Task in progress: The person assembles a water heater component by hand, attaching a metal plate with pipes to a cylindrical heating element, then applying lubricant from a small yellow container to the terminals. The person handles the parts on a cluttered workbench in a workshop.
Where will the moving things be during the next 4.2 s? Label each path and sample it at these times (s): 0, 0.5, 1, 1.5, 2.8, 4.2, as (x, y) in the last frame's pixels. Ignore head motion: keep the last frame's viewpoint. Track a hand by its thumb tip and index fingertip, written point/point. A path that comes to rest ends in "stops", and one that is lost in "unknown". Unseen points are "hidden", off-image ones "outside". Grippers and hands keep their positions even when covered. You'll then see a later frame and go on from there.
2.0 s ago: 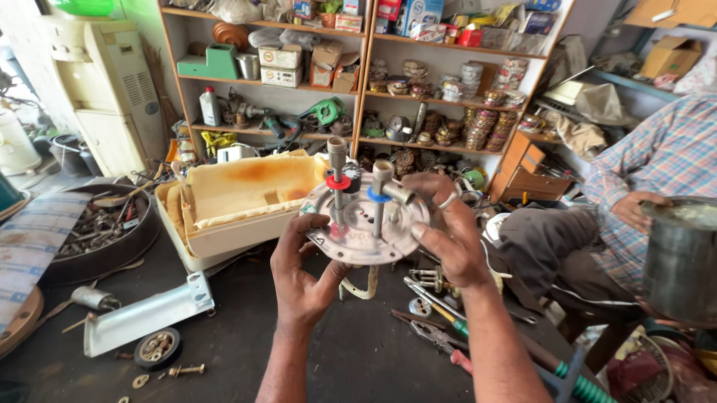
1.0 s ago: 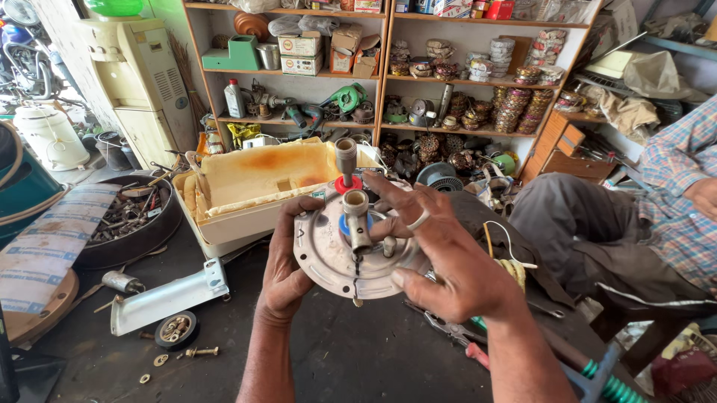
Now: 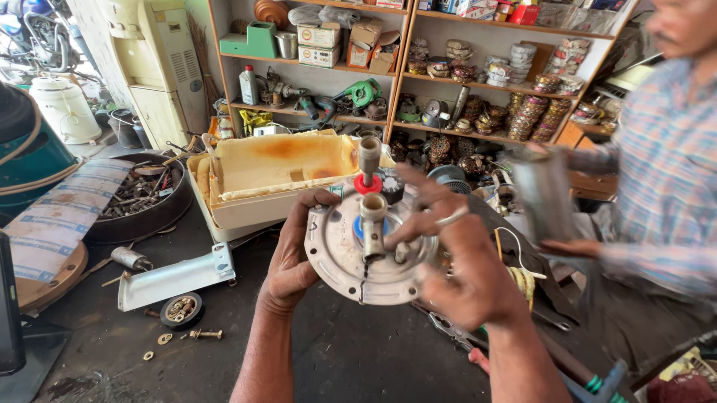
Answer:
round metal heater plate with pipes and heating element: (367, 246) (353, 220) (368, 226) (375, 223) (378, 231) (380, 234)
dark brown cloth rag: (493, 224) (493, 224) (493, 224) (480, 236) (525, 273) (551, 272)
left hand: (326, 270)/(335, 197) (300, 258)/(306, 164) (355, 284)/(313, 167) (366, 281)/(322, 166) (381, 295)/(332, 176) (386, 298)/(337, 176)
right hand: (421, 283)/(422, 161) (402, 197)/(425, 138) (480, 181)/(485, 165) (462, 206)/(472, 203) (395, 291)/(391, 218) (408, 231)/(432, 158)

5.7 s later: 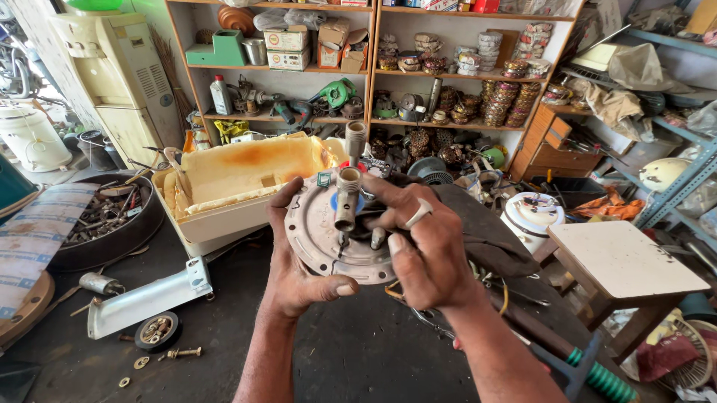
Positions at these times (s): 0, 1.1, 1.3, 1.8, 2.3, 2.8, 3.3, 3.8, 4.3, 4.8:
round metal heater plate with pipes and heating element: (345, 229) (339, 233) (345, 234) (338, 232) (349, 223) (360, 220) (337, 208) (330, 214) (349, 202) (321, 184)
dark brown cloth rag: (487, 235) (485, 239) (487, 242) (490, 240) (494, 245) (499, 245) (490, 255) (480, 255) (491, 253) (448, 192)
left hand: (350, 287)/(297, 177) (342, 292)/(295, 178) (349, 293)/(297, 178) (342, 292)/(290, 176) (356, 276)/(293, 177) (365, 273)/(300, 177) (325, 247)/(275, 180) (322, 209)/(299, 179) (319, 167)/(322, 185) (276, 149)/(297, 166)
right hand: (392, 237)/(370, 185) (388, 260)/(372, 154) (398, 243)/(379, 145) (385, 242)/(369, 153) (409, 200)/(394, 147) (438, 207)/(403, 171) (399, 215)/(387, 179) (386, 208)/(366, 173) (410, 162)/(411, 183) (490, 148)/(483, 145)

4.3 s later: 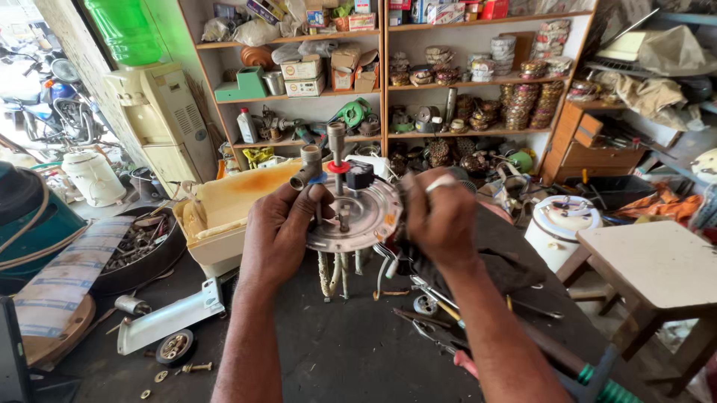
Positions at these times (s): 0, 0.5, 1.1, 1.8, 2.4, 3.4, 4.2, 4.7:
round metal heater plate with pipes and heating element: (350, 218) (325, 202) (292, 207) (294, 206) (312, 201) (328, 201) (321, 202) (277, 204)
dark brown cloth rag: (499, 263) (454, 202) (421, 229) (317, 240) (317, 241) (325, 254) (345, 257) (349, 273)
left hand: (317, 187)/(324, 204) (280, 174)/(302, 187) (249, 184)/(271, 197) (250, 178)/(270, 195) (264, 174)/(285, 194) (282, 171)/(301, 195) (275, 170)/(294, 194) (234, 179)/(255, 196)
right hand: (409, 176)/(414, 196) (493, 156)/(486, 153) (430, 181)/(427, 173) (414, 197)/(348, 177) (417, 206)/(360, 180) (422, 182)/(354, 167) (440, 158)/(370, 174) (353, 209)/(350, 196)

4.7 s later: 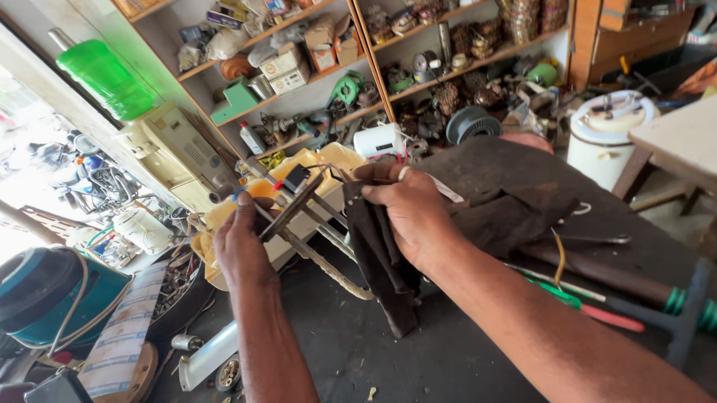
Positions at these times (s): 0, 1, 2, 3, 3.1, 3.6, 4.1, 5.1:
round metal heater plate with pipes and heating element: (291, 207) (322, 195) (382, 175) (411, 176) (405, 175) (407, 174) (404, 174) (383, 189)
dark brown cloth rag: (381, 255) (342, 258) (404, 240) (426, 239) (421, 240) (429, 238) (413, 247) (415, 248)
left hand: (241, 196)/(267, 205) (261, 181)/(290, 195) (330, 147)/(353, 168) (365, 143)/(381, 164) (359, 144)/(377, 164) (354, 141)/(374, 164) (349, 141)/(370, 165) (333, 162)/(358, 181)
right hand: (366, 189)/(358, 177) (422, 140)/(341, 147) (522, 82)/(390, 135) (530, 75)/(412, 136) (523, 88)/(404, 148) (513, 66)/(412, 137) (493, 88)/(387, 140) (463, 119)/(413, 157)

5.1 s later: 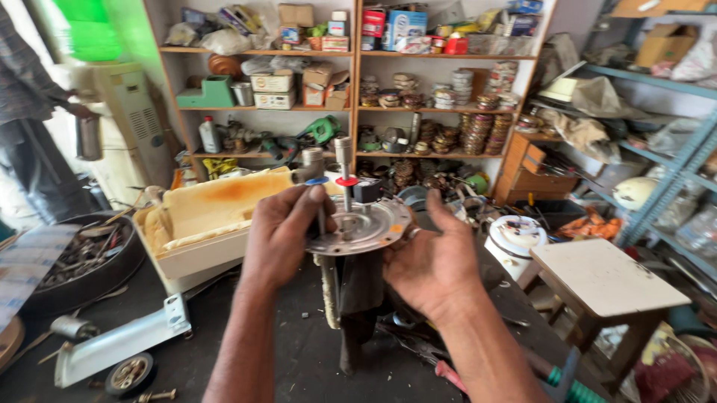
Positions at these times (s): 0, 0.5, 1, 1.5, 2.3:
round metal heater plate with pipes and heating element: (353, 226) (364, 237) (372, 255) (358, 265) (366, 254)
dark brown cloth rag: (361, 289) (394, 305) (414, 323) (415, 363) (420, 344)
left hand: (319, 188)/(332, 213) (327, 197)/(340, 221) (349, 210)/(359, 233) (336, 217)/(344, 237) (335, 210)/(345, 231)
right hand: (433, 192)/(382, 208) (451, 203)/(408, 214) (423, 227)/(406, 218) (399, 265)/(380, 242) (428, 240)/(418, 211)

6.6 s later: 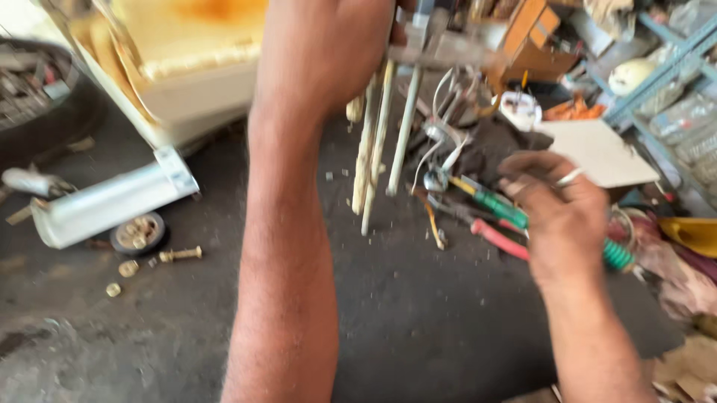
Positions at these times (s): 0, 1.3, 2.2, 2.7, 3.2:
round metal heater plate with pipes and heating element: (426, 54) (347, 156) (379, 154) (364, 150) (363, 113)
left hand: outside/(387, 14) (289, 87)/(312, 94) (348, 82)/(362, 100) (326, 70)/(339, 84) (313, 29)/(326, 53)
right hand: (519, 181)/(521, 160) (429, 139)/(412, 86) (416, 71)/(459, 4) (486, 18)/outside (526, 4)/outside

